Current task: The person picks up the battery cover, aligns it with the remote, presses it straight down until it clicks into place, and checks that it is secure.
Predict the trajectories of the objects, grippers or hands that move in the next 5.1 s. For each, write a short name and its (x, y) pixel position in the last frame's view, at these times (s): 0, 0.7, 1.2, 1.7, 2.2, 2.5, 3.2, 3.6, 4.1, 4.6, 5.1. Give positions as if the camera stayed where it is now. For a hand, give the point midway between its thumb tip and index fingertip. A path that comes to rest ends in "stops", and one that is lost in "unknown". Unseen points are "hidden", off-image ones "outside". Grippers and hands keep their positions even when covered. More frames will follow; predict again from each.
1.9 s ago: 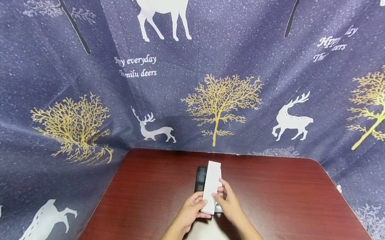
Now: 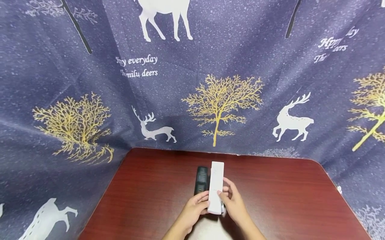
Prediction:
white remote control: (216, 187) (220, 188) (222, 188) (224, 188) (227, 189) (229, 189) (231, 189) stops
left hand: (209, 198) (211, 201) (214, 203) (217, 205) (221, 209) (222, 211) (225, 215) (227, 216) (229, 218) (232, 221) (233, 224)
right hand: (220, 185) (223, 186) (225, 186) (228, 186) (230, 187) (232, 187) (235, 188) stops

